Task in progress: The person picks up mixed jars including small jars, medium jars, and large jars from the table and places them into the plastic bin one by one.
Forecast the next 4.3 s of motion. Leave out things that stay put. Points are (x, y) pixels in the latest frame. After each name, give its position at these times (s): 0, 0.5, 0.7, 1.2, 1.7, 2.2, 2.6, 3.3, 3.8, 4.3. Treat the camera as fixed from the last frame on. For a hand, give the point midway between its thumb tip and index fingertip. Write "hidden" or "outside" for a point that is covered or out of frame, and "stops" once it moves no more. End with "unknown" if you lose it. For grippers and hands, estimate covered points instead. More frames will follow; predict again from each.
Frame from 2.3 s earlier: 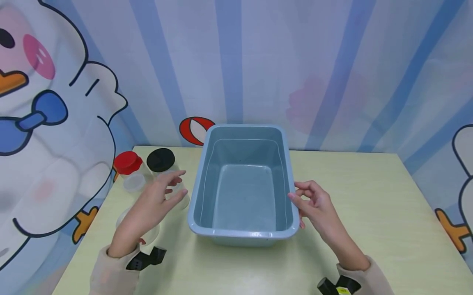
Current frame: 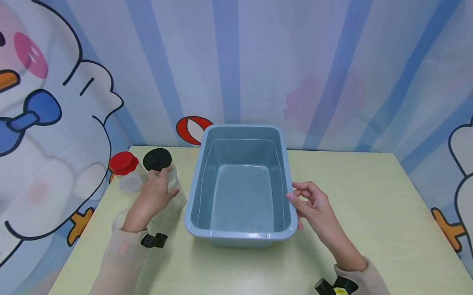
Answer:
tall clear jar with translucent lid: (173, 188) (173, 187) (173, 187) (170, 186) (166, 182) (162, 176) (160, 173) (159, 164) (157, 152) (163, 144)
left hand: (179, 175) (179, 176) (178, 176) (175, 173) (170, 168) (168, 161) (165, 158) (162, 146) (163, 138) (166, 131)

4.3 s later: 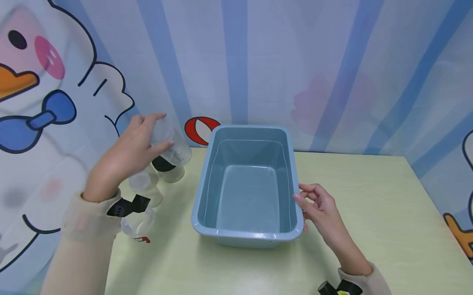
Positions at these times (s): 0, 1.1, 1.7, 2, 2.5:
tall clear jar with translucent lid: (172, 143) (193, 134) (206, 134) (213, 131) hidden
left hand: (175, 131) (197, 122) (208, 120) (215, 120) unknown

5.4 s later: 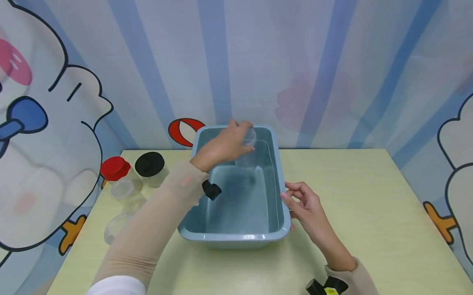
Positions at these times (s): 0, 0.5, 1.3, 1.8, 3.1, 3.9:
tall clear jar with translucent lid: (246, 149) (250, 153) (253, 158) (254, 160) stops
left hand: (253, 138) (257, 141) (259, 145) (260, 147) stops

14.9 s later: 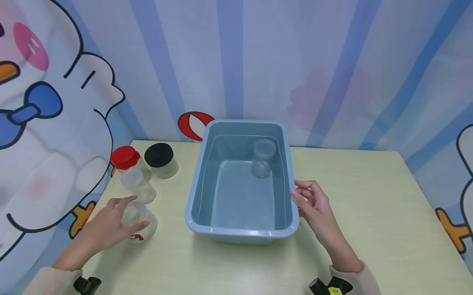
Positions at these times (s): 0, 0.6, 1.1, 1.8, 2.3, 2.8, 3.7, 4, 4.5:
wide clear jar with red label: (138, 221) (139, 222) (139, 221) (139, 221) (138, 222) (142, 222) (151, 214) (152, 209) (153, 201)
left hand: (150, 205) (151, 207) (151, 208) (150, 207) (149, 208) (153, 208) (164, 202) (165, 197) (165, 189)

